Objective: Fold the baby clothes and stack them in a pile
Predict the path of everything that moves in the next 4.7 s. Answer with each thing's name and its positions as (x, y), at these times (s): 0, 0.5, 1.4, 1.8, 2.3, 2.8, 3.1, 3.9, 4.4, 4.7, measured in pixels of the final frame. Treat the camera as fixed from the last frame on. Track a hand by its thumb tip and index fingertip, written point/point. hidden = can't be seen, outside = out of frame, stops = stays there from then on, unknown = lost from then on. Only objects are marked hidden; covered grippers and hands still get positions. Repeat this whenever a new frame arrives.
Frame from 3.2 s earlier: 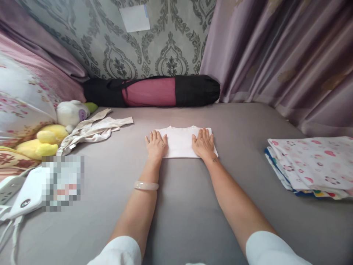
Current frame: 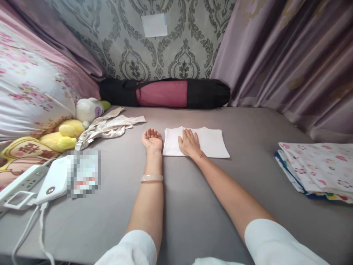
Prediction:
left hand: (147, 131)/(150, 131) (147, 131)/(150, 131) (143, 132)/(145, 130) (142, 133)/(144, 130) (148, 127)/(152, 126) (172, 123)/(172, 125) (181, 128)/(179, 128) (188, 137)/(185, 133) (186, 135)/(183, 136) (179, 124)/(174, 125)
right hand: (180, 137)/(183, 131) (175, 138)/(180, 130) (163, 138)/(167, 130) (161, 139)/(164, 132) (169, 137)/(172, 131) (176, 134)/(178, 129) (186, 133)/(190, 128) (202, 136)/(206, 129) (209, 134)/(207, 135) (211, 134)/(209, 130)

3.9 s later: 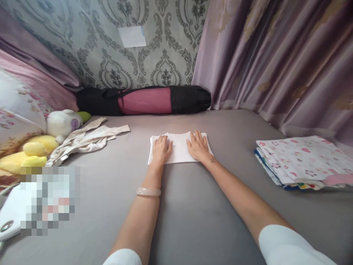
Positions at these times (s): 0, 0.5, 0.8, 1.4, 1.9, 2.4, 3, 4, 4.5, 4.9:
plain pale pink baby top: (180, 148) (180, 148) (181, 148) (181, 148) (181, 145) (184, 132) (183, 158) stops
left hand: (173, 143)/(170, 139) (171, 141)/(169, 142) (165, 130)/(159, 131) (165, 135)/(160, 133) (156, 135)/(158, 131) (154, 124)/(156, 121) (152, 169)/(161, 165) (181, 159)/(177, 150) (178, 151)/(178, 147) (179, 150)/(178, 144)
right hand: (188, 141)/(191, 133) (194, 137)/(193, 139) (197, 137)/(195, 133) (198, 138)/(195, 136) (202, 131)/(199, 128) (212, 122)/(206, 121) (214, 164)/(205, 164) (184, 159)/(182, 148) (183, 151)/(180, 144) (182, 152)/(179, 144)

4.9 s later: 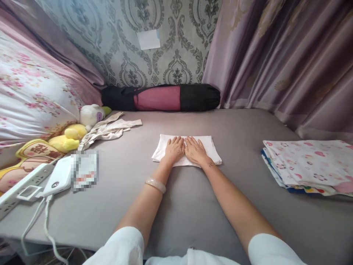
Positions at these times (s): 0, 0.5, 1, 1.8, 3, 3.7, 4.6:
left hand: (184, 145)/(184, 140) (183, 145)/(184, 140) (183, 145)/(180, 139) (172, 142)/(167, 138) (156, 143)/(155, 139) (151, 143)/(153, 140) (151, 142)/(153, 140)
right hand: (186, 147)/(185, 139) (186, 147)/(184, 139) (189, 145)/(190, 138) (195, 143)/(199, 138) (188, 147)/(191, 140) (177, 145)/(181, 139) (162, 145)/(166, 138)

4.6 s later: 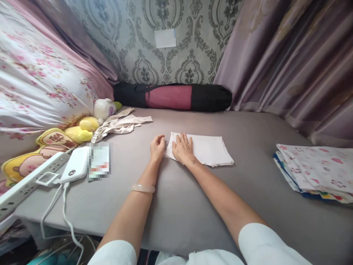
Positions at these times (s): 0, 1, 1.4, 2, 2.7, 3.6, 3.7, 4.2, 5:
plain pale pink baby top: (198, 149) (198, 149) (198, 149) (198, 149) (198, 149) (197, 150) (197, 151) (238, 145) outside
left hand: (164, 138)/(165, 137) (168, 139)/(170, 136) (178, 147)/(181, 142) (183, 150)/(181, 142) (181, 149)/(180, 143) (173, 144)/(168, 144) (174, 143)/(170, 144) (214, 130)/(206, 129) (321, 148)/(310, 149)
right hand: (174, 142)/(178, 135) (169, 139)/(170, 134) (182, 142)/(184, 136) (193, 143)/(196, 137) (205, 146)/(206, 140) (221, 147)/(219, 148) (221, 148)/(220, 150) (260, 141)/(259, 142) unknown

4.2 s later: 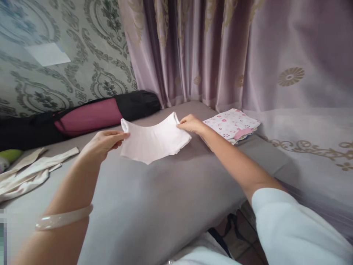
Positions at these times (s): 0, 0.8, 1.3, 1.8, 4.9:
plain pale pink baby top: (153, 141) (223, 114) (231, 117) (227, 121) hidden
left hand: (131, 136)/(127, 137) (204, 118)/(201, 120) (214, 123)/(211, 125) (211, 127)/(209, 130) outside

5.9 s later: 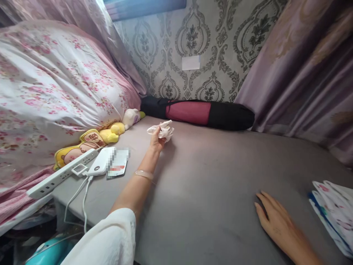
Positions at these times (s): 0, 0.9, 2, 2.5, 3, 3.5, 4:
cream patterned long-sleeve baby shirt: (164, 132) (221, 161) (252, 172) (234, 160) (230, 132) (225, 137) (233, 131)
left hand: (161, 124)/(164, 125) (217, 159)/(215, 154) (215, 151)/(209, 151) (198, 116)/(195, 115) unknown
right hand: (257, 203)/(255, 195) (240, 149)/(235, 148) (305, 153)/(287, 149) (295, 135)/(296, 141) (303, 111)/(293, 120) (281, 114)/(278, 121) (295, 104)/(288, 112)

